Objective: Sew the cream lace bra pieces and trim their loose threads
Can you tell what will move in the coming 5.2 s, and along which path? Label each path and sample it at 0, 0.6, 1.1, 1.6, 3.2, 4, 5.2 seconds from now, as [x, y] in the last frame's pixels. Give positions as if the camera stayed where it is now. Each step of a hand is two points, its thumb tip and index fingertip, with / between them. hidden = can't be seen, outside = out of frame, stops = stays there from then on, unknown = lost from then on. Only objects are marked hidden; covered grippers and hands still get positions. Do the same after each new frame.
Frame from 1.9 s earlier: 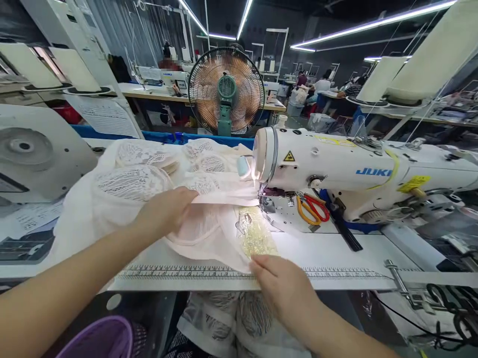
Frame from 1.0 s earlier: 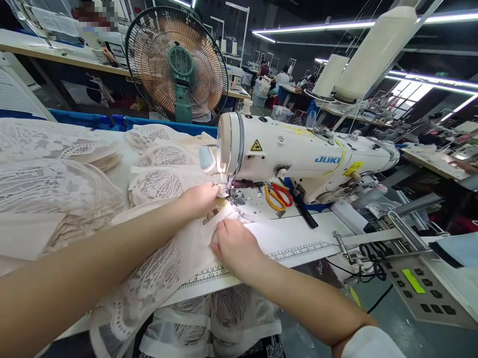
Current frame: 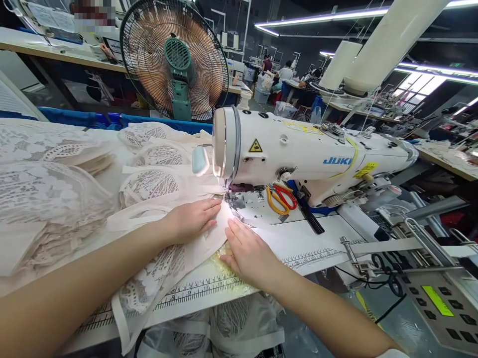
cream lace bra: [159, 257] [161, 250] [167, 249] [156, 228] [160, 154] stops
cream lace bra: [211, 328] [211, 328] [211, 328] [211, 328] [214, 324] [181, 265] [141, 230]
left hand: [214, 220]/[221, 207] [216, 214]/[222, 203] [216, 212]/[221, 203] [219, 222]/[221, 224] outside/[209, 329] [162, 235]/[137, 251] [217, 226]/[217, 217]
right hand: [219, 258]/[225, 229] [221, 260]/[225, 232] [221, 261]/[226, 231] [215, 249]/[221, 221] [261, 315]/[257, 310] [244, 250]/[232, 236] [235, 257]/[227, 243]

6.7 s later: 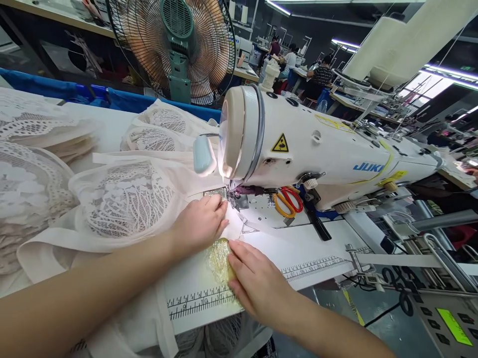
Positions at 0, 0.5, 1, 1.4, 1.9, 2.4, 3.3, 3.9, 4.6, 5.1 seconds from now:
cream lace bra: [125, 224] [124, 219] [123, 220] [121, 219] [123, 216] [128, 212] [134, 201] [131, 236] [132, 275] [140, 237]
left hand: [225, 218]/[223, 208] [223, 216]/[222, 210] [223, 217]/[224, 212] [223, 219]/[223, 212] [219, 229]/[226, 227] [213, 231]/[227, 232] [207, 205]/[219, 206] [145, 229]/[169, 212] [100, 213]/[116, 217] [214, 201]/[213, 202]
right hand: [232, 282]/[225, 258] [229, 285]/[222, 260] [227, 284]/[219, 258] [226, 282]/[220, 259] [222, 268]/[216, 244] [226, 271]/[219, 254] [226, 270]/[220, 256] [179, 336]/[169, 336] [242, 259]/[244, 268] [211, 247]/[214, 234]

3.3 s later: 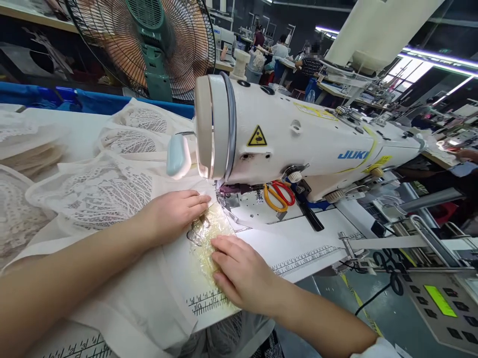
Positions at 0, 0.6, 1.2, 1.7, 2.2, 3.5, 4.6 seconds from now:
cream lace bra: [108, 214] [110, 251] [109, 298] [118, 254] [121, 266] [122, 257] [123, 236]
left hand: [194, 209]/[208, 208] [125, 242]/[153, 221] [67, 232]/[89, 233] [200, 205]/[200, 205] [203, 215]/[210, 209] [211, 229]/[216, 213] [211, 211]/[211, 202]
right hand: [217, 275]/[210, 262] [171, 350]/[160, 352] [233, 261]/[236, 270] [202, 252]/[205, 238] [201, 256]/[198, 236] [220, 267]/[218, 256] [215, 256]/[212, 235]

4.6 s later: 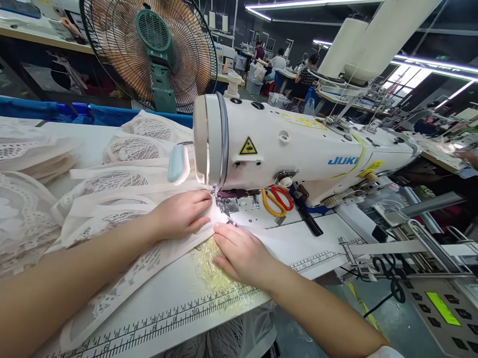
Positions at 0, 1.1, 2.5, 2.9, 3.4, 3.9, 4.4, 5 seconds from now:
cream lace bra: [127, 239] [119, 218] [108, 181] stops
cream lace bra: [213, 338] [213, 338] [209, 353] outside [149, 269] [127, 250] [119, 244] [119, 239]
left hand: [210, 216]/[211, 207] [206, 219]/[214, 218] outside outside [113, 244]/[132, 236] unknown
right hand: [214, 259]/[211, 239] [198, 260]/[205, 222] outside outside [228, 255]/[220, 259] [195, 242]/[192, 235] [231, 264]/[222, 249] [228, 283]/[221, 260]

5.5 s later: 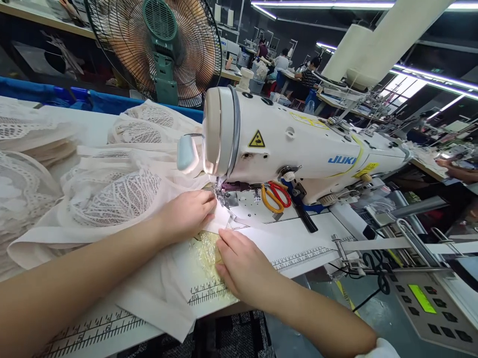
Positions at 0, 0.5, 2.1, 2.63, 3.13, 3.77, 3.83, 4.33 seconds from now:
cream lace bra: [122, 219] [122, 217] [116, 240] [122, 255] [133, 255] [137, 264] [136, 263] [138, 253]
left hand: [213, 213]/[213, 211] [206, 232]/[222, 225] [84, 196]/[104, 186] [161, 191]/[164, 197] [204, 184]/[201, 185] [209, 219]/[214, 211] [209, 218]/[215, 210] [209, 211]/[213, 207]
right hand: [218, 266]/[214, 243] [206, 268]/[209, 240] [229, 256]/[217, 257] [226, 224]/[221, 228] [187, 250]/[190, 222] [211, 268]/[210, 239] [210, 267]/[210, 238] [211, 262]/[213, 232]

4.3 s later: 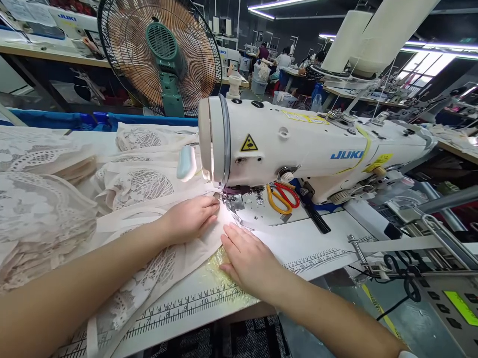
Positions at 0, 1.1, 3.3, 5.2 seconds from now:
cream lace bra: [152, 259] [144, 234] [106, 190] hidden
left hand: [215, 216]/[219, 212] [213, 237]/[216, 236] outside unknown
right hand: [219, 266]/[220, 236] [213, 252]/[217, 223] [260, 281]/[263, 283] [270, 204]/[275, 203]

